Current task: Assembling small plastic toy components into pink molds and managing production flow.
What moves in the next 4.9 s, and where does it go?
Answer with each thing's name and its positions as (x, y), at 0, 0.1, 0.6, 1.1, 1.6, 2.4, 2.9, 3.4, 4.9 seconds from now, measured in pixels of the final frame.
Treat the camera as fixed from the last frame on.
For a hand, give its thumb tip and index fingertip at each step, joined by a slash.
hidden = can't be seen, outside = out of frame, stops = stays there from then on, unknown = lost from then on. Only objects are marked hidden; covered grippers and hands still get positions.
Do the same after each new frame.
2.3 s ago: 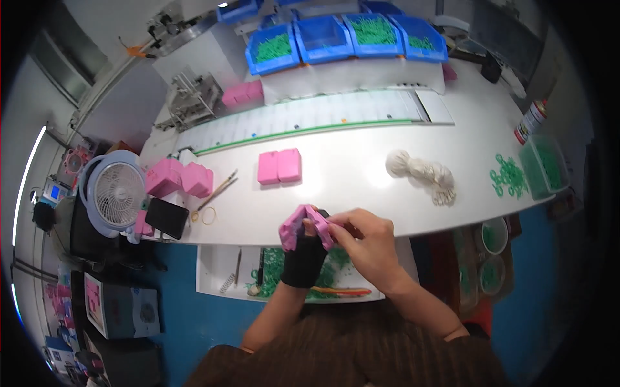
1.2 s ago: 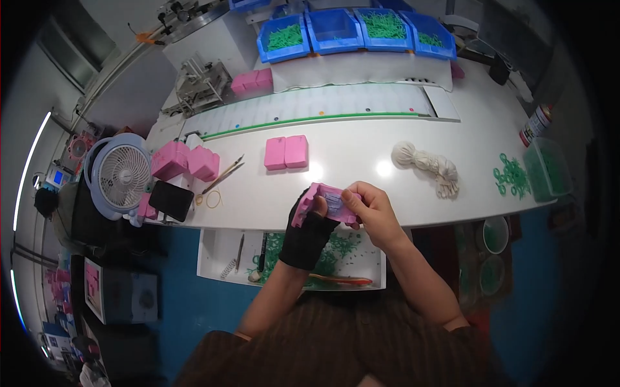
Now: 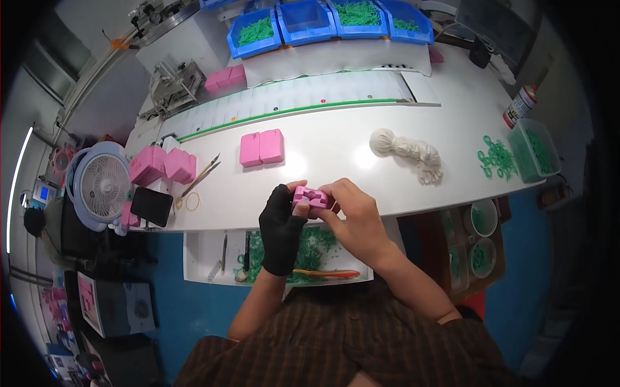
pink rubber mold: (311, 197) (309, 205) (315, 212) (306, 228) (306, 231) (285, 235) (288, 236) (308, 213) (304, 207)
left hand: (306, 199)/(303, 193) (296, 205)/(306, 199) (315, 205)/(314, 192) (338, 233)/(318, 197) (319, 247)/(314, 212) (248, 242)/(290, 211) (254, 254)/(284, 213) (296, 217)/(300, 191) (301, 213)/(291, 194)
right hand: (319, 209)/(323, 197) (320, 215)/(321, 201) (331, 212)/(332, 194) (331, 201)/(322, 219) (318, 218)/(302, 223) (307, 228)/(302, 240) (309, 234)/(298, 238) (317, 230)/(325, 224) (312, 225)/(319, 207)

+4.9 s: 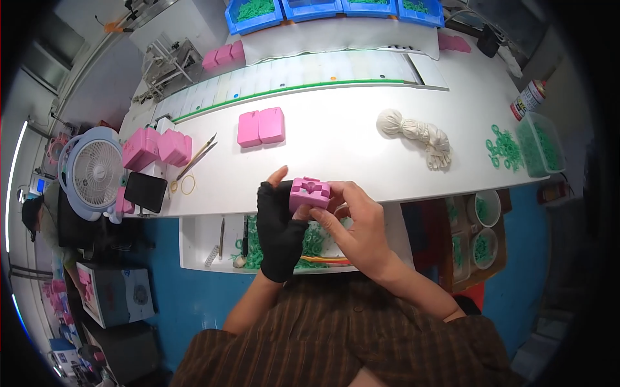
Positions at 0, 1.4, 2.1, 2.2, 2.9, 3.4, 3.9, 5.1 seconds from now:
pink rubber mold: (310, 193) (358, 175) (317, 50) (306, 48) (261, 44) stops
left hand: (302, 197)/(292, 176) (348, 231)/(340, 162) (319, 84)/(309, 52) (301, 72)/(292, 57) (229, 64)/(224, 49) (218, 62)/(212, 48) (250, 89)/(248, 74) (411, 47)/(406, 44)
right hand: (315, 210)/(323, 190) (351, 175)/(332, 180) (395, 174)/(393, 170) (397, 175)/(396, 171) (397, 183)/(396, 179) (386, 180)/(383, 175) (479, 173)/(479, 171) (448, 41)/(453, 37)

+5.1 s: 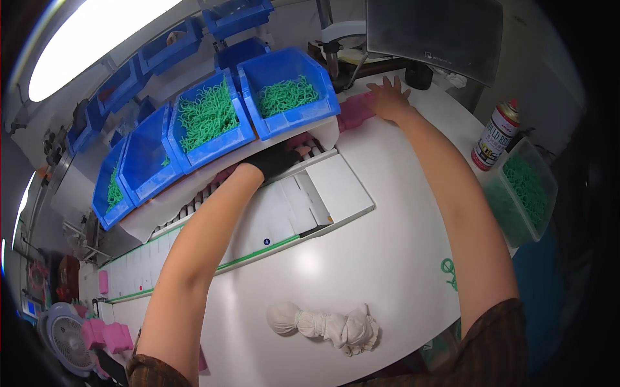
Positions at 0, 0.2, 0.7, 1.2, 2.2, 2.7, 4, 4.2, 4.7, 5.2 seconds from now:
row of pink rubber molds: (351, 113) (363, 113) (363, 138) (364, 214) (216, 309) stops
pink rubber mold with red markings: hidden hidden (382, 125) (414, 181) (317, 246) (248, 383) outside outside outside outside
pink rubber mold: hidden hidden (395, 115) (435, 177) (315, 298) stops
left hand: (311, 148)/(308, 141) (332, 147)/(326, 146) (351, 161)/(346, 154) (357, 251)/(331, 222) (162, 374)/(147, 360) outside outside/(222, 381) outside/(216, 380) outside/(214, 378) outside
right hand: (366, 99)/(371, 88) (371, 97)/(380, 88) (382, 105)/(392, 99) (413, 149)/(413, 151) (340, 264)/(318, 221) outside/(235, 375) outside/(247, 383) outside/(252, 382) (268, 384)/(255, 373) outside

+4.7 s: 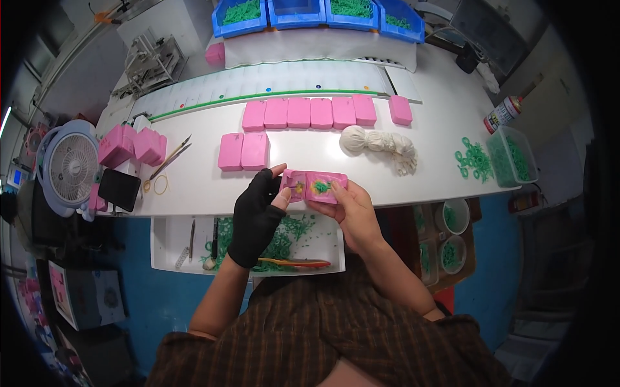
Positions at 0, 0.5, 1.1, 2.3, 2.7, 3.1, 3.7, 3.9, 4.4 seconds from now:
pink rubber mold with red markings: (313, 187) (274, 206) (276, 214) (248, 222) (245, 210) (245, 204) (267, 204) (272, 198) (271, 173)
small green molded piece: (322, 187) (277, 208) (285, 215) (271, 227) (264, 215) (267, 205) (300, 7) hidden hidden
left hand: (289, 193)/(284, 168) (270, 222)/(260, 184) (291, 239)/(264, 196) (209, 227)/(268, 198) (218, 216)/(258, 195) (219, 212)/(258, 186) (239, 213)/(282, 191) (243, 208)/(286, 186) (237, 171)/(287, 154)
right hand: (336, 181)/(319, 177) (305, 203)/(295, 207) (295, 218)/(296, 224) (286, 221)/(286, 219) (281, 223)/(289, 213) (280, 215)/(286, 209) (309, 13)/(312, 20) outside (380, 176)/(378, 146)

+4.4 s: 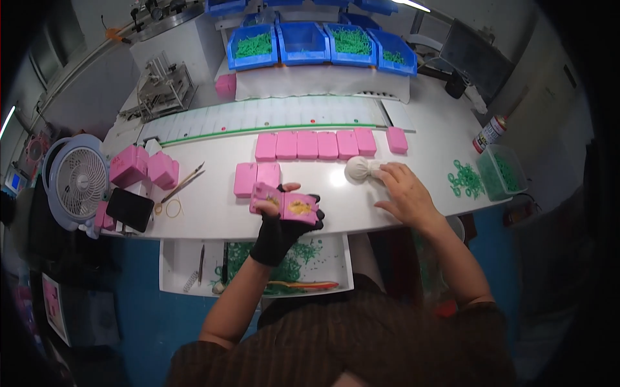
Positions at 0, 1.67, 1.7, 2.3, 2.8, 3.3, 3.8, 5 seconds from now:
pink rubber mold with red markings: (284, 203) (347, 228) (352, 222) (290, 200) (319, 201) (344, 203) (337, 211) (339, 219)
white tied cloth bundle: (372, 171) (355, 154) (365, 148) (331, 123) (386, 193) stops
left hand: (254, 200)/(296, 186) (290, 159)/(330, 167) (290, 156)/(326, 164) (262, 181)/(291, 171) (275, 159)/(305, 178) (332, 207)/(320, 192) (336, 222)/(323, 202) (332, 252)/(330, 197)
right hand: (379, 204)/(377, 177) (356, 172)/(360, 157) (363, 163)/(370, 149) (339, 136)/(341, 120) (351, 215)/(360, 187) (338, 216)/(338, 204) (335, 224)/(338, 208) (331, 215)/(323, 213)

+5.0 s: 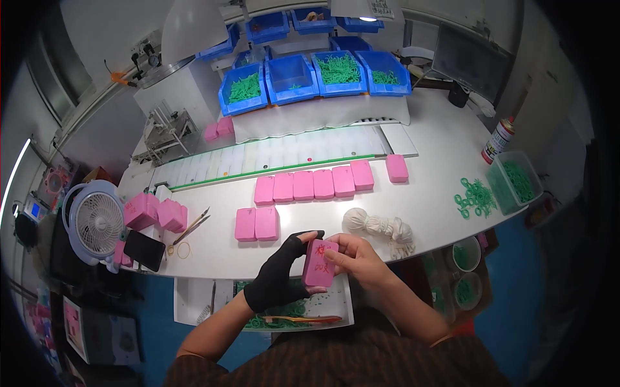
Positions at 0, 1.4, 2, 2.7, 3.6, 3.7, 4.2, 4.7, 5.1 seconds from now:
pink rubber mold with red markings: (321, 263) (242, 153) (249, 150) (168, 179) (168, 179) (168, 179) (168, 179) (168, 179) hidden
pink rubber mold: (396, 168) (396, 168) (396, 168) (400, 168) (376, 175) stops
pink rubber mold with side hole: (266, 223) (266, 223) (266, 223) (266, 223) (284, 231) (302, 255) (306, 273) (301, 264) (295, 257)
left hand: (325, 289)/(320, 237) (239, 167)/(241, 145) (249, 162)/(250, 142) (275, 188)/(271, 157) (301, 236)/(276, 213) (312, 266)/(301, 240) (318, 289)/(305, 253) (307, 262)/(304, 263) (290, 247)/(299, 261)
right hand: (325, 253)/(319, 250) (381, 256)/(371, 251) (374, 259)/(365, 252) (404, 181)/(407, 150) (338, 245)/(333, 229) (336, 259)/(333, 250) (315, 257)/(317, 288) (311, 275)/(313, 292) (296, 278)/(309, 293)

